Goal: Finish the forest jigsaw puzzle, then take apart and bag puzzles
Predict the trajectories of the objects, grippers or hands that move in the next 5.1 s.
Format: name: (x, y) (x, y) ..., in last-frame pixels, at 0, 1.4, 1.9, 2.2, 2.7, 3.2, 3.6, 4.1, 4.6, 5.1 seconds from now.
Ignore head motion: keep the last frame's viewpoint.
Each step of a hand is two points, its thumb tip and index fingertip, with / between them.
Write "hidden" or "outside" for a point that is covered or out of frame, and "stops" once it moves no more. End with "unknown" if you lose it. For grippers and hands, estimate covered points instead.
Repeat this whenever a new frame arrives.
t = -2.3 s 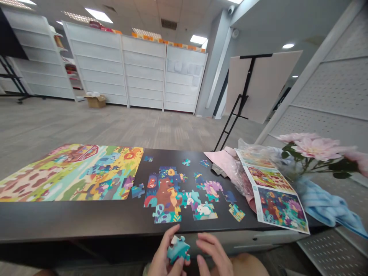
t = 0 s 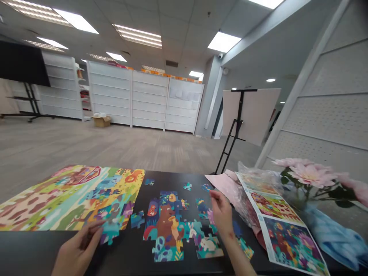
teal puzzle piece with white and purple patches: (110, 232) (110, 233) (112, 232) (113, 231) (115, 231) (113, 235) (111, 240) (109, 247) stops
teal puzzle piece with dark foliage: hidden hidden hidden hidden hidden hidden hidden hidden (103, 206) (146, 220)
right hand: (212, 200)/(206, 193) (191, 182)/(192, 180) (224, 177)/(223, 171) (214, 180)/(214, 177) (205, 191)/(203, 183) (205, 190)/(202, 185) (205, 190)/(201, 186) (205, 190)/(202, 186) (204, 190)/(201, 186) (193, 192)/(191, 191)

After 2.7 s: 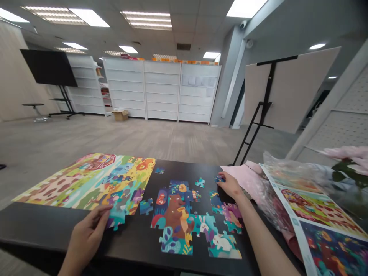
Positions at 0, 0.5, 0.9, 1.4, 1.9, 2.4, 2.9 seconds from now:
teal puzzle piece with white and purple patches: (117, 217) (114, 221) (113, 226) (111, 233) stops
teal puzzle piece with dark foliage: hidden hidden hidden hidden (114, 190) (149, 209) (205, 245)
left hand: (110, 213)/(110, 208) (114, 211)/(115, 209) (118, 213)/(118, 209) (112, 210)/(103, 223) (109, 200)/(119, 189) (152, 210)/(146, 202) (192, 244)/(192, 227)
right hand: (219, 182)/(217, 174) (220, 182)/(216, 176) (220, 181)/(216, 177) (219, 181)/(216, 177) (219, 181)/(216, 177) (205, 183)/(202, 182) (214, 244)/(212, 245)

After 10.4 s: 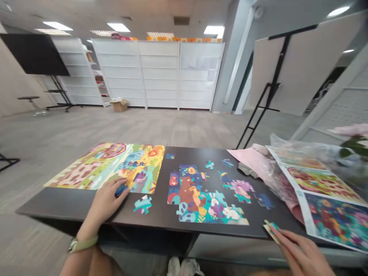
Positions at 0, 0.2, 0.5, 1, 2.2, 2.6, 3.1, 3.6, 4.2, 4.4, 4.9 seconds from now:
green and yellow puzzle piece: hidden (233, 226) (170, 212) (169, 213) (168, 215) (166, 215) (163, 207) (138, 180) stops
dark navy puzzle piece: (264, 201) (264, 201) (264, 201) (264, 201) (264, 201) (264, 201) (264, 201) (267, 213) (200, 216) (173, 217) (171, 212)
left hand: (127, 190)/(126, 183) (127, 189)/(126, 183) (127, 190)/(127, 183) (125, 189)/(125, 181) (167, 220)/(172, 213) (168, 221)/(172, 209) (162, 212)/(162, 210) (138, 179)/(136, 177) (171, 230)/(175, 217) (175, 226)/(173, 223) (170, 218)/(175, 220)

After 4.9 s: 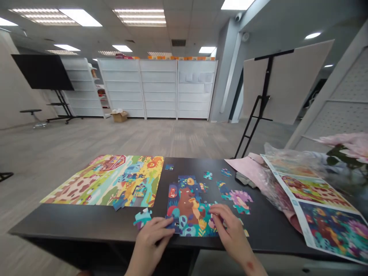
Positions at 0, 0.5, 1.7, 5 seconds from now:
dark navy puzzle piece: (171, 225) (173, 225) (149, 191) (153, 198)
left hand: (170, 232)/(176, 233) (169, 237)/(176, 238) (152, 195)/(151, 194) (128, 182)/(124, 183)

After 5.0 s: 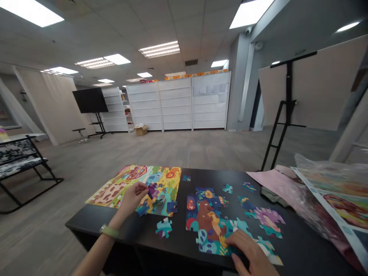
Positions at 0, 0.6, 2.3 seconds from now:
purple puzzle piece: (152, 189) (192, 239) hidden
left hand: (151, 189)/(147, 190) (187, 228)/(191, 232) (143, 199)/(145, 196)

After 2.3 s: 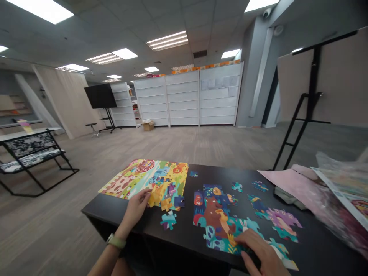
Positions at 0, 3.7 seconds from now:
left hand: (151, 193)/(152, 190) (153, 185)/(155, 176)

